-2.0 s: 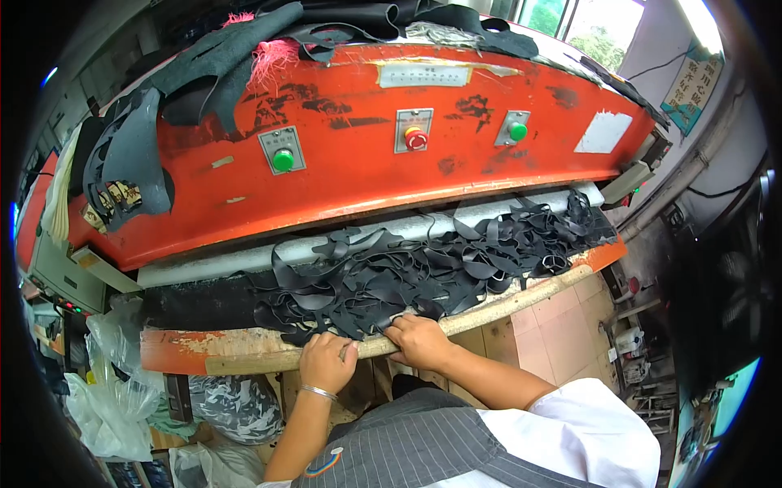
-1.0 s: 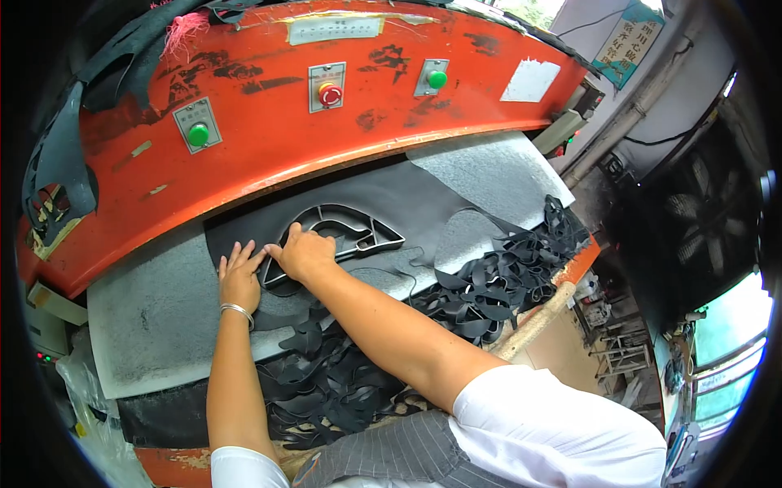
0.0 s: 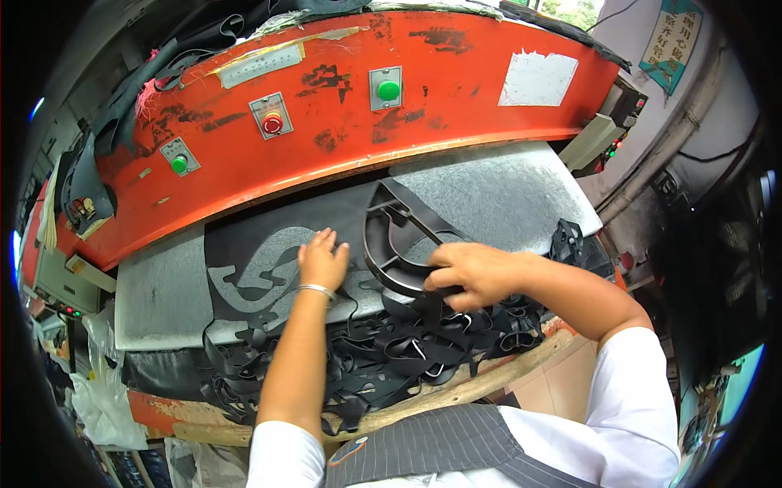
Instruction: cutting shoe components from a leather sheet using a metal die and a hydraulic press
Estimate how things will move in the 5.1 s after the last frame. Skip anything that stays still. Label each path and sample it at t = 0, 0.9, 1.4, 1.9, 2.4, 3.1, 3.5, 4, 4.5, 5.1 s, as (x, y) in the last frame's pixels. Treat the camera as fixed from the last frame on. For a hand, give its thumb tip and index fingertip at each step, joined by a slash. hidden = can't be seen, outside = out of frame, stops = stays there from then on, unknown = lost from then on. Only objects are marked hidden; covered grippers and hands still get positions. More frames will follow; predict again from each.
curved metal cutting die: (409, 242) (378, 220) (385, 222) (379, 220) (383, 237) (383, 237) (383, 237) (383, 237) (375, 227) (368, 387)
sliding press table with cutting board: (360, 287) (360, 287) (360, 287) (360, 287) (360, 287) (366, 317) (362, 307) (358, 298) stops
left hand: (345, 246)/(333, 234) (354, 262)/(331, 240) (352, 261)/(323, 233) (351, 261)/(324, 233) (276, 261)/(273, 252) (364, 421)/(356, 420) (391, 426)/(383, 423) (348, 307)/(347, 293) (332, 247)/(326, 227) (324, 304)/(322, 278)
right hand: (454, 303)/(432, 288) (436, 224)/(432, 189) (441, 223)/(440, 203) (437, 220)/(438, 200) (444, 221)/(454, 180) (433, 424)/(434, 402) (445, 417)/(439, 403) (400, 292)/(389, 242) (388, 270)/(379, 221) (378, 437)/(345, 397)

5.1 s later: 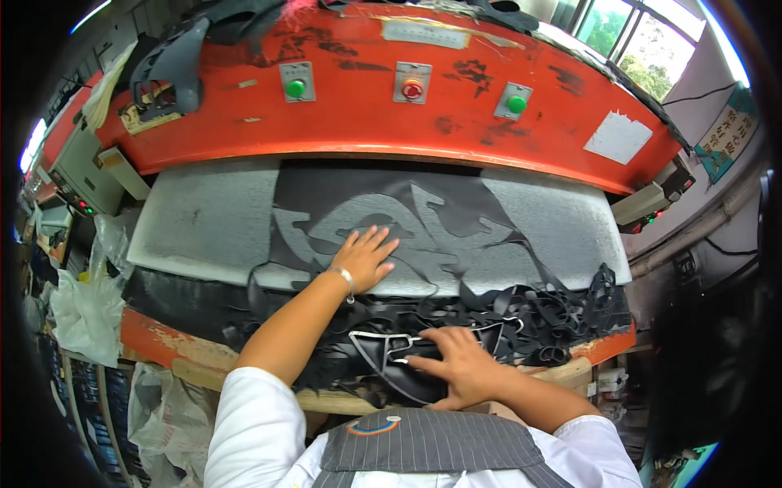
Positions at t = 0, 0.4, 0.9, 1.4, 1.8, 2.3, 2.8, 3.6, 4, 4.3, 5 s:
curved metal cutting die: (415, 357) (368, 359) (368, 359) (368, 359) (368, 359) (368, 359) (358, 367) (339, 215) (326, 210) stops
left hand: (390, 267)/(394, 241) (275, 247)/(269, 234) (290, 249)/(276, 242) (279, 268)/(267, 267) (267, 269)/(260, 258) (266, 302)/(257, 294) (328, 262)/(321, 234) (344, 328)/(358, 312) (274, 228)/(279, 220) (279, 203)/(272, 179) (279, 206)/(271, 173)
right hand: (430, 405)/(411, 360) (381, 328)/(384, 291) (516, 229)/(518, 225) (521, 246)/(525, 239) (525, 253)/(531, 253) (551, 304)/(553, 290) (375, 412)/(343, 361) (313, 258)/(321, 199) (304, 245)/(313, 195) (357, 245)/(380, 208) (361, 239)/(378, 213)

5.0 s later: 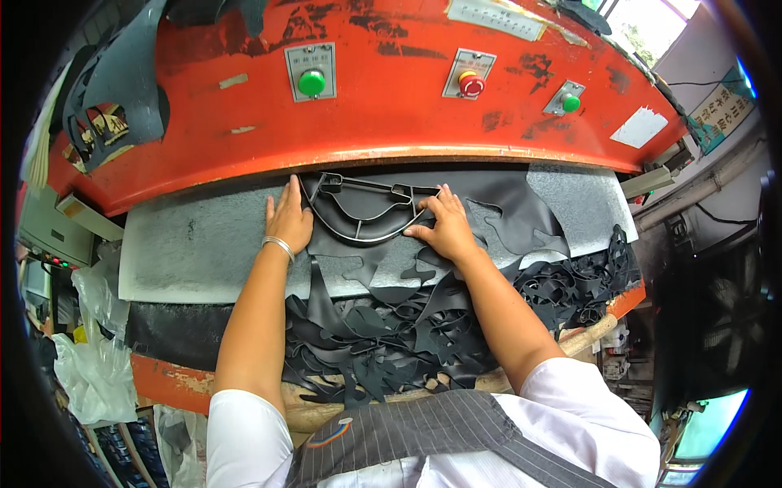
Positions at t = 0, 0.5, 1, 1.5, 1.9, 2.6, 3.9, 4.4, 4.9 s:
curved metal cutting die: (367, 205) (373, 247) (373, 247) (373, 247) (349, 225) (394, 171) (408, 183) (411, 186) (412, 179)
sliding press table with cutting board: (385, 281) (385, 281) (401, 292) (402, 292) (432, 260) stops
left hand: (304, 211)/(287, 174) (342, 193)/(329, 198) (381, 431)/(372, 424) (381, 423)/(366, 415) (343, 289)/(336, 276) (340, 269)/(335, 251) (340, 217)/(336, 208) (337, 225)/(331, 219) (335, 227)/(331, 219)
right hand: (410, 236)/(424, 205) (622, 133)/(637, 141) (443, 433)/(439, 408) (435, 424)/(438, 407) (326, 235)/(309, 228) (433, 148)/(436, 144) (465, 199)/(463, 173) (468, 203)/(466, 177) (472, 199)/(470, 172)

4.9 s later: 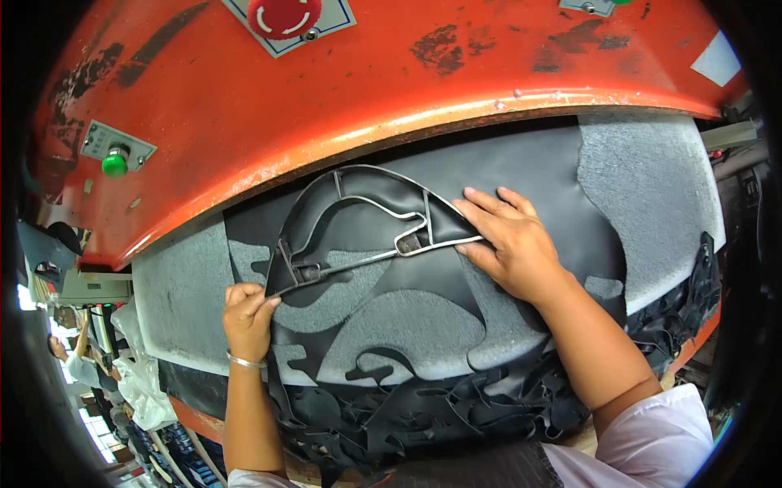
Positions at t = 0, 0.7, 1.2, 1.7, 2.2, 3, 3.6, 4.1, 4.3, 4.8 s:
curved metal cutting die: (364, 224) (368, 221) (371, 223) (368, 222) (378, 225) (369, 222) (357, 239) (346, 299) stops
sliding press table with cutting board: (422, 335) (422, 335) (422, 335) (422, 335) (422, 335) (422, 335) (422, 335) (422, 335) (422, 335) (393, 355)
left hand: (280, 301)/(272, 293) (280, 301)/(274, 293) (284, 298)/(277, 292) (286, 290)/(280, 284) (286, 288)/(277, 285) (281, 296)/(275, 290) (286, 306)/(279, 298) (258, 334)/(248, 312) (141, 418)/(138, 404) outside
right hand: (467, 249)/(460, 203) (472, 248)/(462, 204) (475, 253)/(463, 207) (475, 245)/(466, 202) (473, 245)/(466, 204) (479, 251)/(465, 208) (474, 260)/(465, 217) (633, 250)/(672, 181) unknown

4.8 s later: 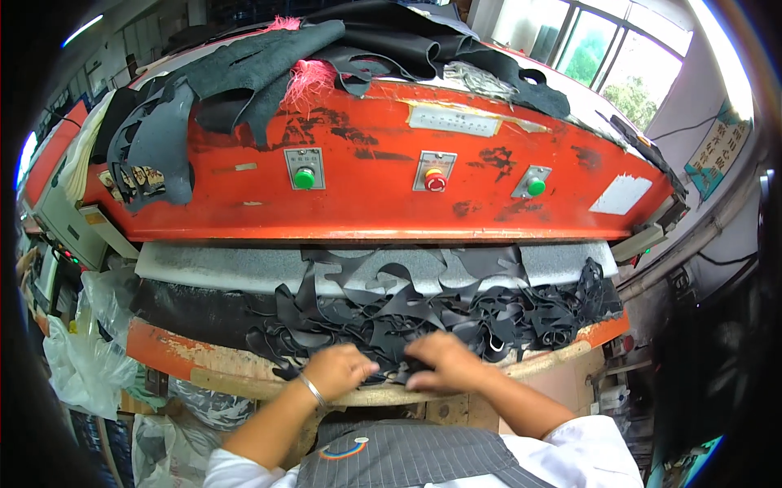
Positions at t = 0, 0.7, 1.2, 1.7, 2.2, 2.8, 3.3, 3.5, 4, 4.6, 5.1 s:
curved metal cutting die: (396, 218) (396, 218) (412, 216) (459, 292) (514, 238) (488, 224) (493, 226) (495, 224) (494, 237) (492, 327) (508, 424)
sliding press table with cutting board: (379, 317) (403, 298) stops
bunch of cut black leather pieces: hidden hidden hidden hidden hidden hidden hidden hidden hidden (468, 340) outside
left hand: (376, 370)/(370, 367) (372, 321)/(368, 320) (342, 217)/(350, 210) (343, 215)/(350, 206) (421, 237)/(421, 233) (491, 271)/(485, 263) (504, 285)/(498, 268) (507, 281)/(501, 270) (477, 259)/(486, 257) (486, 349)/(491, 339) outside
right hand: (412, 387)/(408, 348) (412, 322)/(409, 311) (407, 237)/(406, 232) (474, 324)/(462, 313) (533, 254)/(526, 248) (507, 233)/(498, 231) (513, 236)/(504, 235) (515, 234)/(506, 233) (524, 289)/(513, 258) (526, 377)/(508, 371) (549, 406)/(539, 415)

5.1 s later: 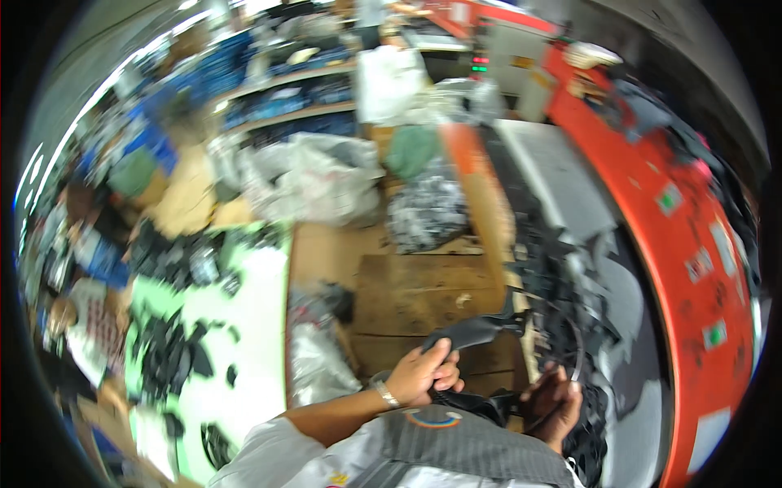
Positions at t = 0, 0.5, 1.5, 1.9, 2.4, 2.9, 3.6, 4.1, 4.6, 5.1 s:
curved metal cutting die: (550, 360) (552, 341) (553, 314) (638, 338) (635, 335) (636, 330) stops
bunch of cut black leather pieces: (464, 335) (225, 375) hidden hidden hidden hidden hidden hidden hidden hidden
left hand: (437, 334)/(446, 357) (215, 372)/(231, 382) (431, 324)/(432, 316) (572, 339)/(576, 333) (568, 358)/(573, 344) (616, 340)/(619, 333) stops
right hand: (578, 388)/(558, 393) (593, 371)/(607, 358) (546, 346)/(571, 307) (631, 369)/(634, 346) (631, 360)/(633, 341) (626, 358)/(643, 346) (623, 358)/(635, 354) (625, 357)/(636, 352) (627, 357)/(638, 352) (642, 357)/(662, 347)

